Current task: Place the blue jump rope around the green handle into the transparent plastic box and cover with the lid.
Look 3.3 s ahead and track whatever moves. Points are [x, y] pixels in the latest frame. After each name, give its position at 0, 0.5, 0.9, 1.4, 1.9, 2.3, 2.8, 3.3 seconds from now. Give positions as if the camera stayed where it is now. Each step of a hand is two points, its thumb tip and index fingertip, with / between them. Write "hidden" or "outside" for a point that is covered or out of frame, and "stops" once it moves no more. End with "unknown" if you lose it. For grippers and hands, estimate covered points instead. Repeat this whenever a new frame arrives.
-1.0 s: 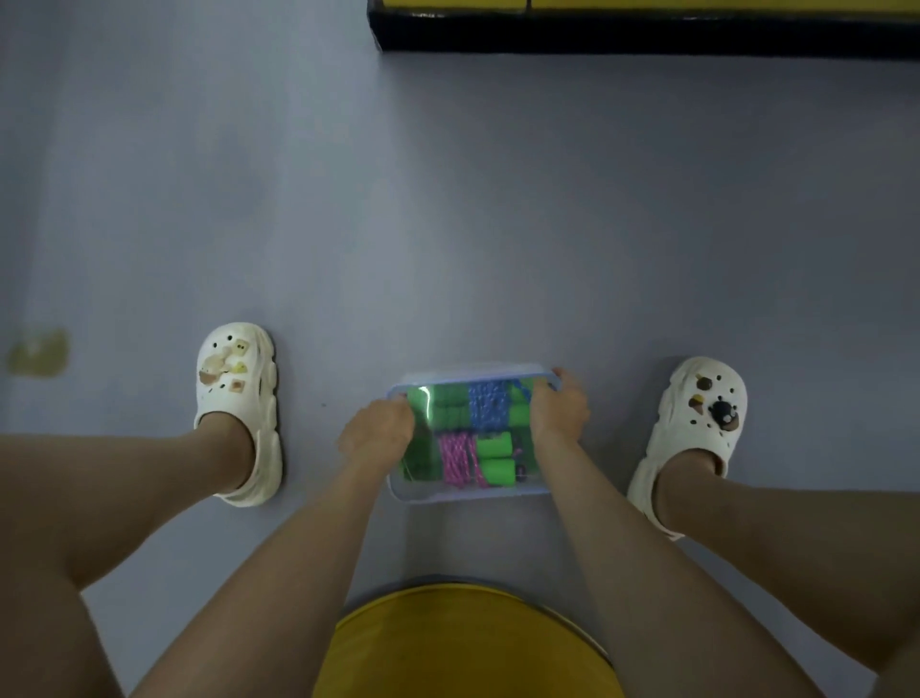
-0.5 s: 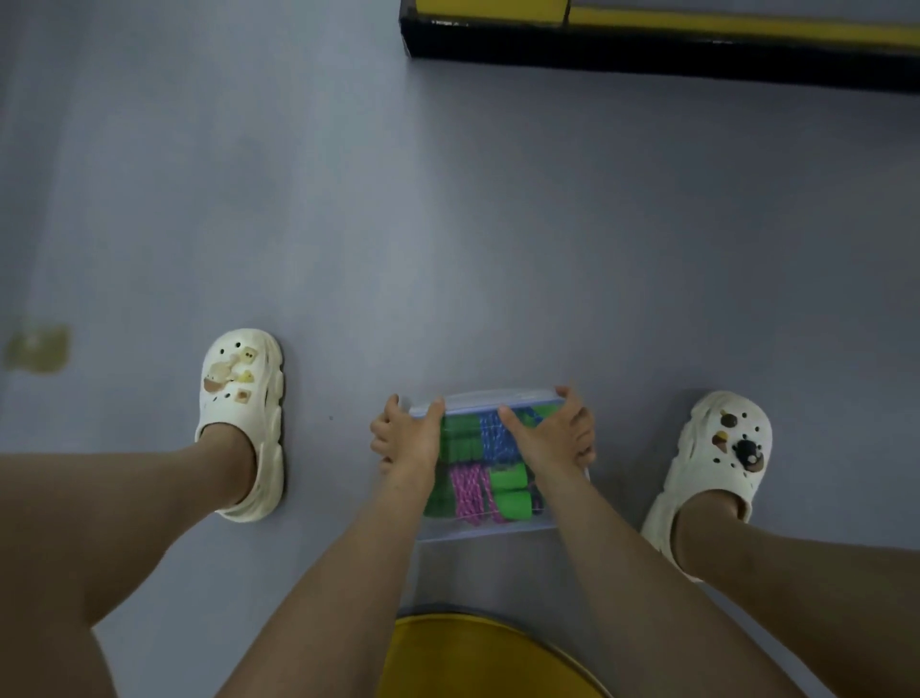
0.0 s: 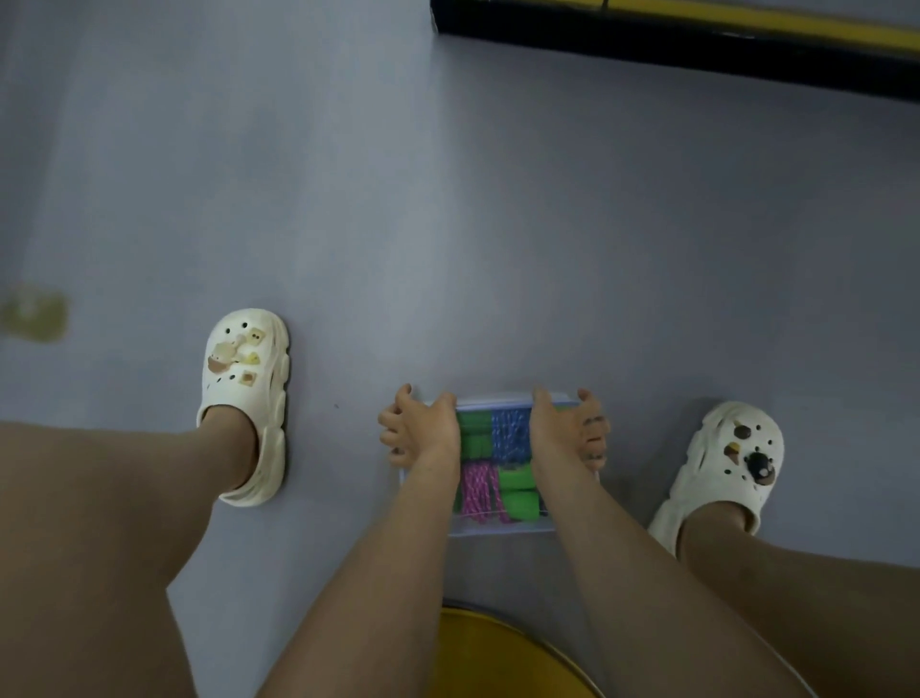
transparent lidded plastic box with jump ropes: [497, 465] [496, 469] [498, 466] [503, 447] [467, 422] [476, 383] [493, 186] [496, 95]
left hand: [444, 401]/[407, 390] [441, 399]/[412, 386] [444, 397]/[407, 398] [369, 340]/[390, 371] [411, 414]/[426, 419] [419, 398]/[433, 442] [448, 258]/[450, 242] [461, 163]/[454, 162]
right hand: [541, 393]/[582, 398] [545, 391]/[577, 407] [523, 390]/[532, 382] [545, 418]/[561, 433] [521, 429]/[520, 461] [520, 394]/[485, 429] [514, 240]/[510, 244] [555, 150]/[533, 165]

